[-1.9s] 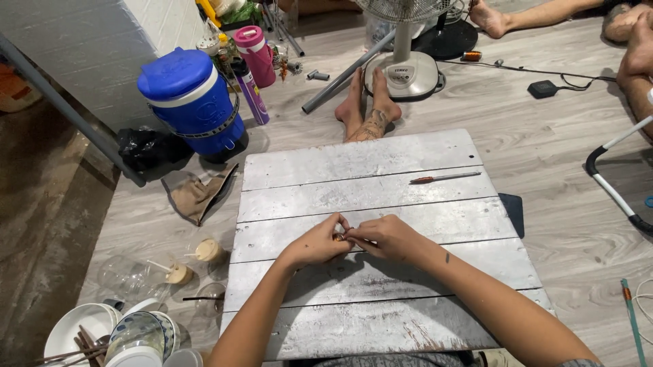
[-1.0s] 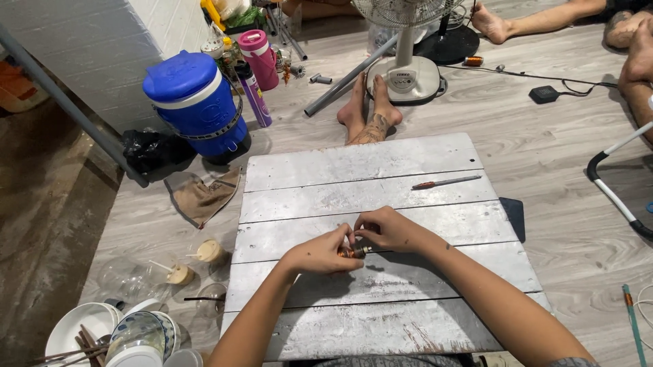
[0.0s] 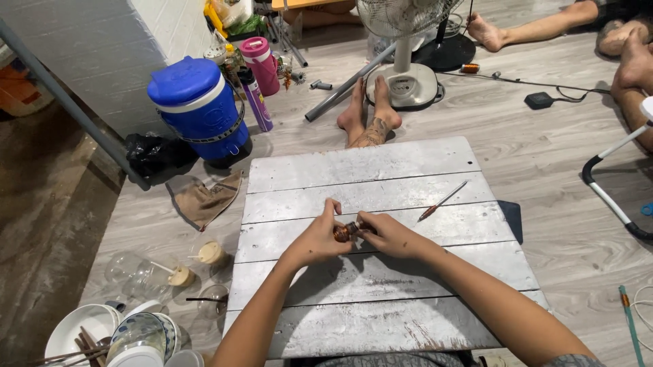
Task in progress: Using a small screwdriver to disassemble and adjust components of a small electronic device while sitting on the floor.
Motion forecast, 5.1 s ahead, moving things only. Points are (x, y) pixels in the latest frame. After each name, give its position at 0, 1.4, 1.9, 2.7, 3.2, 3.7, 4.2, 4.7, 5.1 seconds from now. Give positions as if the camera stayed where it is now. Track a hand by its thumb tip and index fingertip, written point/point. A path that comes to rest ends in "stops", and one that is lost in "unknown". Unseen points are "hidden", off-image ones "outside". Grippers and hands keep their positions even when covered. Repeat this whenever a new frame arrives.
small copper-wound motor rotor: (345, 232) (334, 218) (356, 249) (339, 220) (337, 225) (313, 211) (277, 207) (245, 202) (283, 204)
thin gray stick wound with copper wire: (443, 201) (443, 201) (443, 201) (443, 201) (443, 201) (443, 201) (423, 206) (461, 204) (461, 209)
left hand: (351, 246)/(341, 216) (344, 231)/(328, 208) (359, 266)/(351, 236) (344, 231)/(333, 210) (346, 233)/(334, 211) (328, 211)/(331, 211) (286, 187)/(293, 183) (246, 179)/(252, 176) (294, 189)/(300, 184)
right hand: (361, 232)/(361, 233) (356, 228)/(354, 227) (363, 227)/(362, 225) (353, 230)/(356, 230) (357, 225)/(357, 225) (364, 215)/(360, 215) (384, 200)/(381, 195) (418, 178)/(419, 175) (422, 185)/(431, 182)

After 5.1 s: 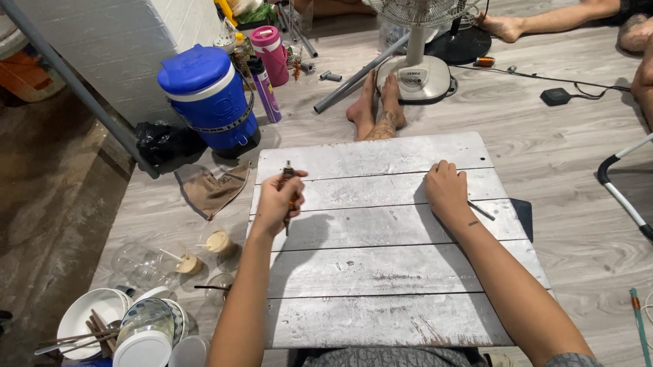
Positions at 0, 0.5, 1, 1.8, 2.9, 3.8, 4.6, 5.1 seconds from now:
small copper-wound motor rotor: (289, 195) (347, 215) (362, 241) (344, 211) (347, 219) (349, 228) (357, 240) (347, 220)
left hand: (301, 180)/(306, 175) (362, 219)/(357, 223) (366, 253)/(367, 207) (351, 220)/(335, 174) (360, 236)/(344, 198) (365, 246)/(347, 206) (362, 257)/(359, 203) (353, 231)/(336, 188)
right hand: (429, 178)/(438, 175) (363, 219)/(359, 218) (373, 220)/(374, 220) (366, 223)/(366, 220) (363, 227)/(364, 225) (357, 231)/(353, 226) (369, 223)/(366, 224) (363, 231)/(365, 230)

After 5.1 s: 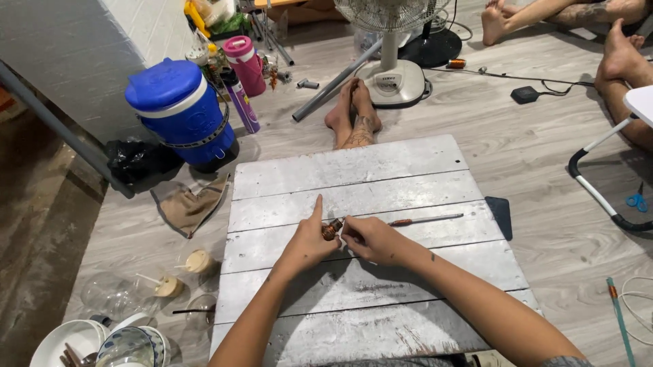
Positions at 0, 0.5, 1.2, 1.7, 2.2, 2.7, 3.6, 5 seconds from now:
small copper-wound motor rotor: (331, 230) (337, 242) (332, 228) (325, 222) (296, 206) (228, 207) (313, 219) (321, 233)
thin gray stick wound with copper wire: (426, 219) (426, 219) (426, 219) (426, 219) (378, 222) (387, 213) (405, 195) (405, 195)
left hand: (337, 241)/(319, 198) (343, 254)/(336, 196) (337, 239)/(325, 198) (337, 225)/(333, 238) (300, 198)/(308, 198) (222, 190)/(231, 187) (323, 221)/(329, 221) (336, 246)/(317, 216)
right hand: (347, 240)/(348, 239) (351, 234)/(352, 235) (347, 236)/(345, 236) (350, 230)/(352, 230) (351, 226)/(349, 219) (388, 194)/(384, 188) (371, 204)/(365, 199) (341, 246)/(339, 247)

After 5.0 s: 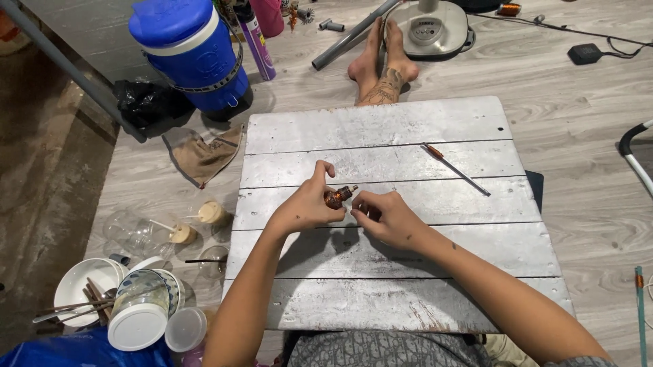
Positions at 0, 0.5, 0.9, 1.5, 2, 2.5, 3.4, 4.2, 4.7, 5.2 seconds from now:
small copper-wound motor rotor: (337, 198) (351, 220) (343, 206) (347, 214) (346, 209) (334, 196) (344, 196) (337, 183) (298, 164) (239, 163)
thin gray stick wound with copper wire: (455, 169) (455, 169) (455, 169) (455, 169) (455, 169) (455, 169) (455, 169) (455, 169) (393, 186) (452, 156)
left hand: (352, 213)/(333, 179) (355, 238)/(351, 199) (356, 225)/(339, 189) (354, 231)/(349, 191) (352, 222)/(345, 186) (347, 210)/(330, 174) (356, 208)/(337, 177) (350, 192)/(346, 198) (301, 155)/(308, 155) (234, 142)/(241, 144)
right hand: (357, 212)/(355, 213) (360, 204)/(360, 201) (354, 211)/(354, 209) (362, 210)/(359, 203) (355, 209)/(356, 207) (357, 205)/(356, 203) (360, 210)/(359, 207) (365, 197)/(365, 196) (386, 183)/(379, 174) (444, 150)/(433, 135)

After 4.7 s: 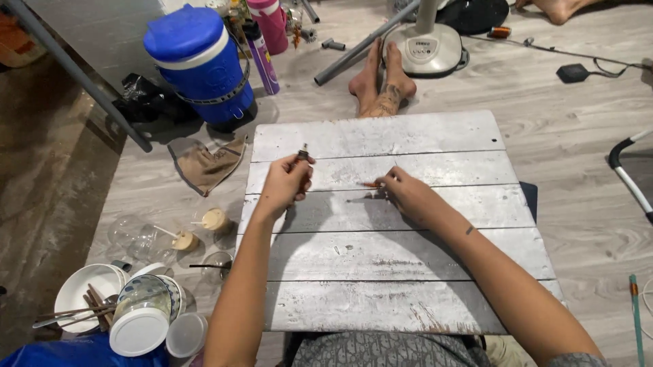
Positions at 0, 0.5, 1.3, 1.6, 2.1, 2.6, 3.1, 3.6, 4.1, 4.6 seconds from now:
small copper-wound motor rotor: (303, 172) (247, 171) (346, 189) (346, 194) (368, 230) (353, 204) (353, 204) (365, 232) (358, 219) (354, 207)
thin gray stick wound with copper wire: (396, 188) (449, 165) (460, 189) stops
left hand: (307, 164)/(313, 164) (243, 151)/(250, 153) (359, 193)/(357, 196) (359, 202)/(360, 191) (378, 241)/(367, 211) (364, 213)/(348, 185) (359, 212)/(347, 187) (375, 241)/(364, 216) (373, 228)/(356, 203) (360, 208)/(351, 193)
right hand: (387, 193)/(380, 183) (442, 163)/(431, 148) (362, 203)/(363, 193) (367, 205)/(369, 206) (372, 213)/(373, 213) (368, 213)/(369, 208) (367, 214)/(369, 218) (373, 215)/(374, 216) (370, 221)/(371, 222) (373, 225)/(373, 223)

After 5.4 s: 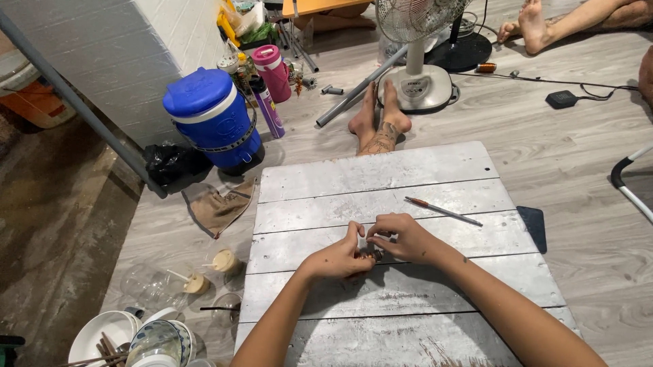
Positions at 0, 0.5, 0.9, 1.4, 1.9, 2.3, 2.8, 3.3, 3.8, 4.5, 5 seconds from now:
small copper-wound motor rotor: (365, 256) (350, 232) (356, 233) (324, 265) (314, 249) (317, 239) (325, 233) (328, 229) (340, 258) (339, 265) (352, 254)
left hand: (372, 264)/(365, 241) (352, 234)/(344, 217) (354, 239)/(348, 213) (323, 262)/(318, 239) (322, 251)/(311, 229) (316, 244)/(307, 225) (325, 235)/(316, 219) (330, 234)/(321, 215) (345, 265)/(346, 243) (341, 273)/(347, 250) (354, 268)/(352, 239)
right hand: (371, 239)/(369, 239) (368, 245)/(367, 245) (366, 241)/(362, 242) (354, 251)/(351, 248) (350, 252)/(347, 249) (355, 256)/(354, 252) (378, 237)/(365, 216) (355, 245)/(353, 243) (363, 256)/(355, 252) (354, 245)/(356, 241) (369, 256)/(361, 250)

